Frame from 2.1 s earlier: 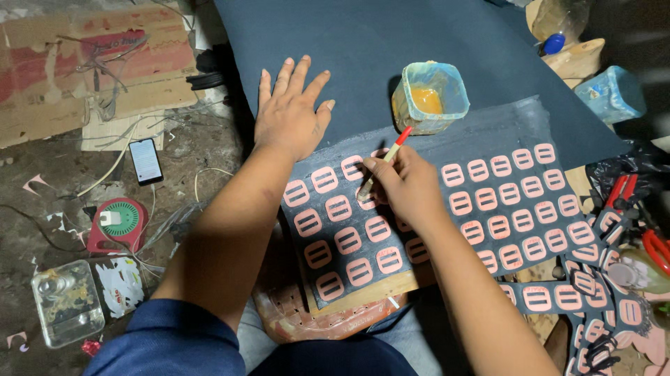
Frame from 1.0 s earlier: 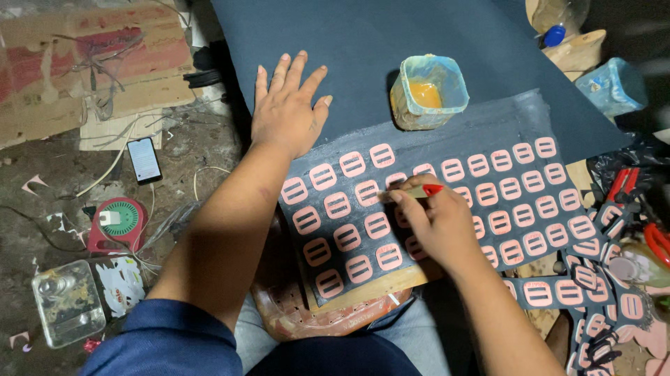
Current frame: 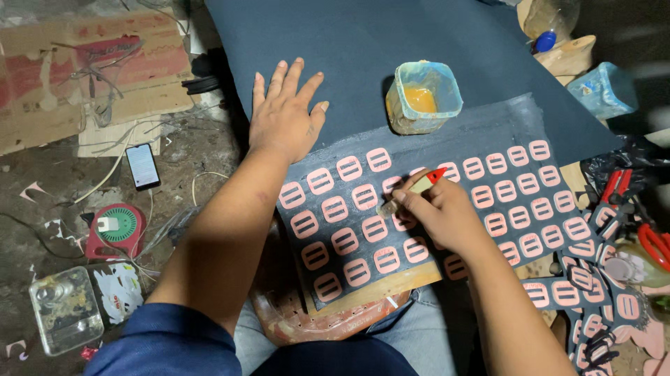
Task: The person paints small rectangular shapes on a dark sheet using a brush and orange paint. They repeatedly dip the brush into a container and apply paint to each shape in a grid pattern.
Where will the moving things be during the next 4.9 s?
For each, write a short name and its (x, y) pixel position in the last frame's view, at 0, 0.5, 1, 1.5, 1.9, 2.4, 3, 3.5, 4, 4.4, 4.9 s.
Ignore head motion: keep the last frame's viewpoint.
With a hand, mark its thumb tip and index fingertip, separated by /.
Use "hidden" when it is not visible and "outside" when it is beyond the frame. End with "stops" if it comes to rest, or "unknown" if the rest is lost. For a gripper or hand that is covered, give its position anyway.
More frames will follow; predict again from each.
small wooden brush with red tip: (412, 190) (398, 164) (393, 177) (440, 199) (439, 205) (411, 209) (459, 137) (485, 102) (418, 166) (426, 148) (407, 168)
right hand: (401, 193)/(401, 193) (382, 160)/(388, 170) (384, 174)/(379, 181) (429, 200)/(430, 189) (424, 204)/(425, 196) (400, 211)/(400, 203) (447, 139)/(454, 129) (465, 104)/(467, 99) (409, 163)/(416, 161) (413, 145)/(428, 144) (395, 168)/(405, 167)

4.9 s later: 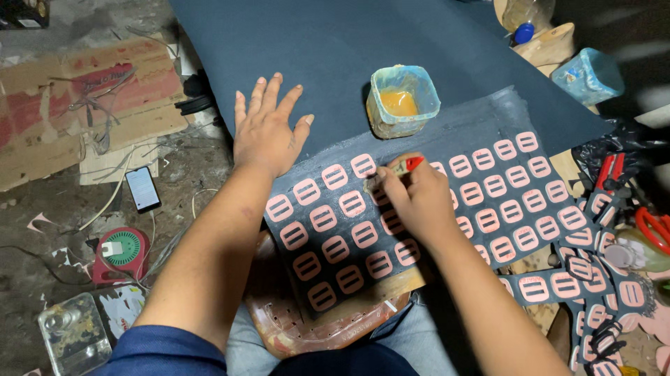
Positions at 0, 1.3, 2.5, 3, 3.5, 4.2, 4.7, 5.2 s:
small wooden brush with red tip: (395, 171) (410, 203) (406, 205) (419, 90) (435, 178) (416, 212) (417, 184) (425, 176)
right hand: (382, 172)/(393, 171) (400, 202)/(404, 199) (394, 206)/(402, 206) (409, 89)/(419, 76) (429, 170)/(428, 172) (412, 202)/(421, 208) (413, 173)/(411, 181) (418, 171)/(418, 177)

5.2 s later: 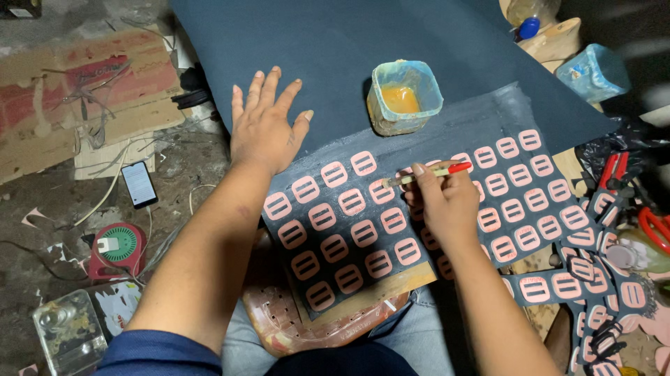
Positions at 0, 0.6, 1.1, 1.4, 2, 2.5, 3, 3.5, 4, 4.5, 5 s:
small wooden brush with red tip: (426, 174) (427, 169) (395, 195) (427, 205) (402, 206) (421, 185) (438, 163) (471, 123) (499, 63) (444, 160) (432, 144)
right hand: (419, 169)/(419, 175) (420, 165)/(430, 167) (381, 198)/(390, 195) (418, 212)/(419, 200) (400, 211)/(399, 202) (417, 183)/(409, 184) (429, 157)/(432, 162) (460, 123)/(460, 123) (479, 60)/(485, 60) (436, 156)/(441, 157) (421, 139)/(436, 142)

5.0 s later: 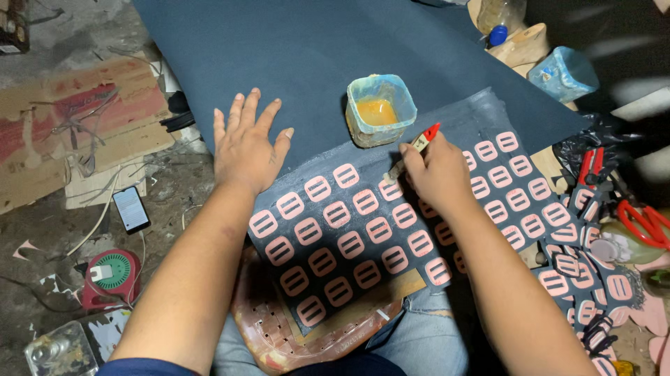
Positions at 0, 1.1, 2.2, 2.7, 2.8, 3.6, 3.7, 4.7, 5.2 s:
small wooden brush with red tip: (414, 151) (426, 178) (418, 203) (459, 178) (451, 175) (417, 212) (413, 206) (433, 164) (388, 176)
right hand: (403, 148)/(418, 150) (418, 187)/(416, 181) (409, 208)/(413, 199) (448, 171)/(446, 174) (439, 168)/(443, 174) (400, 200)/(421, 217) (398, 195)/(418, 216) (420, 165)/(427, 165) (382, 185)/(384, 168)

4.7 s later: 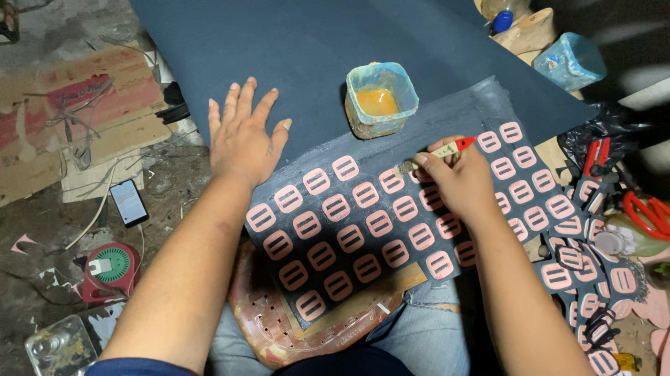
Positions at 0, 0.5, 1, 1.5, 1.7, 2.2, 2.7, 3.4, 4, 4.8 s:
small wooden brush with red tip: (434, 156) (388, 168) (430, 172) (428, 156) (439, 167) (413, 204) (423, 187) (439, 188) (468, 225) (418, 252)
right hand: (421, 156)/(428, 156) (383, 177)/(385, 160) (413, 176)/(419, 171) (411, 159)/(415, 161) (427, 166)/(429, 171) (398, 195)/(412, 205) (409, 183)/(415, 182) (423, 184)/(430, 181) (462, 222)/(462, 214) (410, 244)/(416, 245)

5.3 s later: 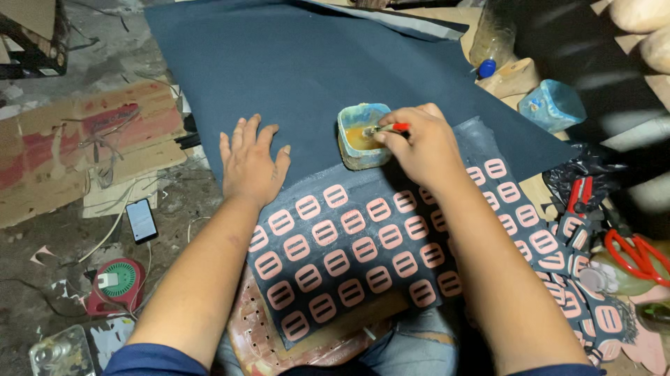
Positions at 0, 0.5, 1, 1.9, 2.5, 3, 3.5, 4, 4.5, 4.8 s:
small wooden brush with red tip: (385, 128) (456, 170) (432, 183) (449, 194) (417, 212) (433, 210) (444, 204) (442, 198) (439, 201) (436, 202)
right hand: (379, 133)/(385, 124) (451, 160)/(453, 166) (422, 180)/(431, 179) (437, 186)/(447, 190) (411, 221)/(412, 210) (419, 212)/(427, 212) (428, 200)/(436, 206) (430, 193)/(432, 195) (423, 196)/(427, 201) (423, 196)/(427, 200)

